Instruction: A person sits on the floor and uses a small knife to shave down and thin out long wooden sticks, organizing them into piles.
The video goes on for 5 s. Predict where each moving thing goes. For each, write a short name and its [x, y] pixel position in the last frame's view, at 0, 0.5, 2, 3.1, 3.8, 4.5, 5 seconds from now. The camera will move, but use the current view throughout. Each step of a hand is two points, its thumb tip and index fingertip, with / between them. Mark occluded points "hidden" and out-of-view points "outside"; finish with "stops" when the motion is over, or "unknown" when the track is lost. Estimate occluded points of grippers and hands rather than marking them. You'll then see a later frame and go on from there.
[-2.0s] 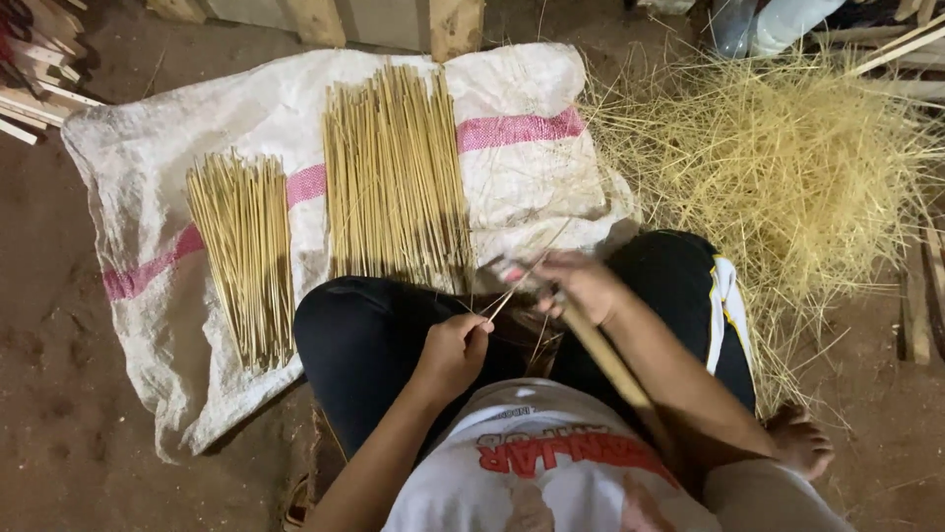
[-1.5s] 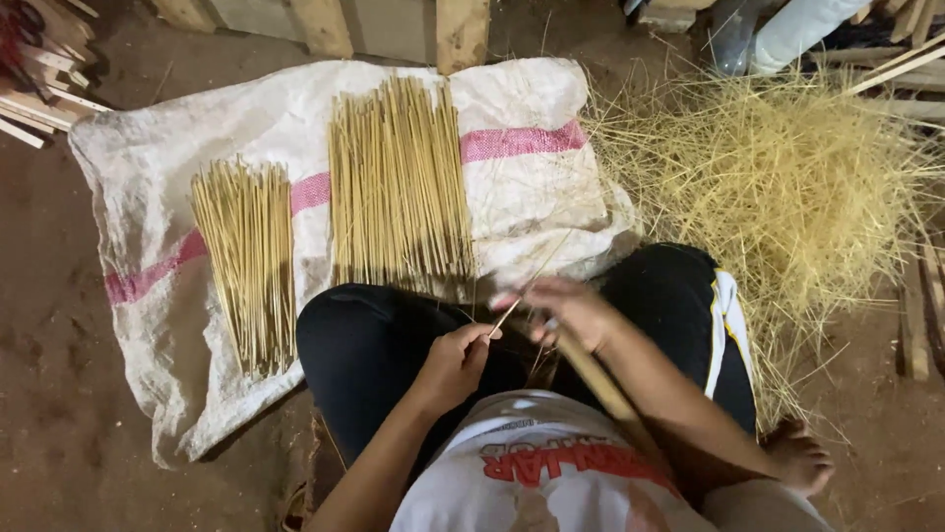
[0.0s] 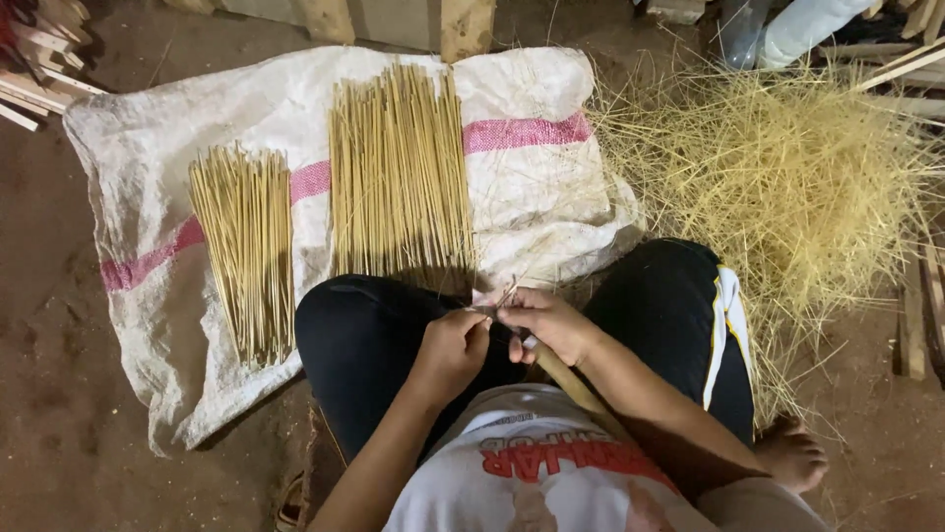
knife with long wooden handle: [571, 384] [611, 368] [647, 353] [685, 336] [646, 339] [591, 330] [427, 299]
thin wooden stick: [506, 296] [507, 305] [520, 252] [554, 253] [476, 275] [429, 266] hidden
left hand: [485, 321]/[492, 321] [487, 322]/[490, 338] [467, 198]/[471, 196] [435, 301]/[443, 304] [567, 328]/[583, 301] [392, 324]/[394, 320] [284, 302]/[284, 298]
right hand: [499, 314]/[502, 311] [549, 269]/[554, 270] [604, 242]/[612, 245] [677, 212]/[681, 215] [620, 226]/[628, 232] [526, 219]/[512, 213] [301, 236]/[306, 234]

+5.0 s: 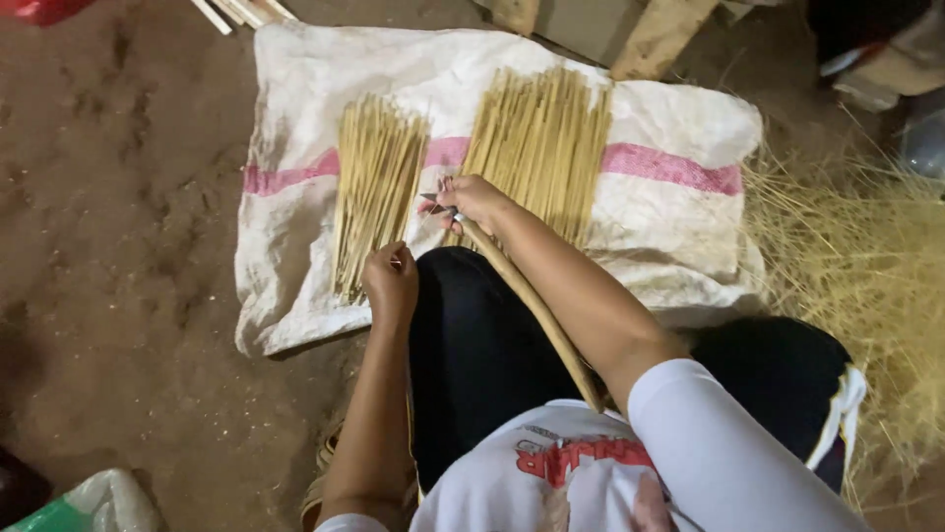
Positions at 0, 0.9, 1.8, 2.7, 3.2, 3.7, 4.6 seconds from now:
knife with long wooden handle: [529, 296] [744, 404] [741, 432] [773, 447] [700, 446] [679, 447] [771, 421]
thin wooden stick: hidden hidden [638, 292] [677, 321] [688, 298] [668, 309] [678, 313]
left hand: [402, 253]/[402, 248] [519, 225]/[518, 226] [595, 322]/[599, 325] [606, 353]/[608, 354] [606, 341]/[609, 336] [611, 343]/[607, 342] [605, 345]/[601, 338]
right hand: [436, 197]/[439, 196] [741, 295]/[724, 288] [719, 284]/[690, 282] [764, 293]/[764, 300] [649, 315]/[655, 324] [636, 334]/[639, 339] [773, 290]/[777, 291]

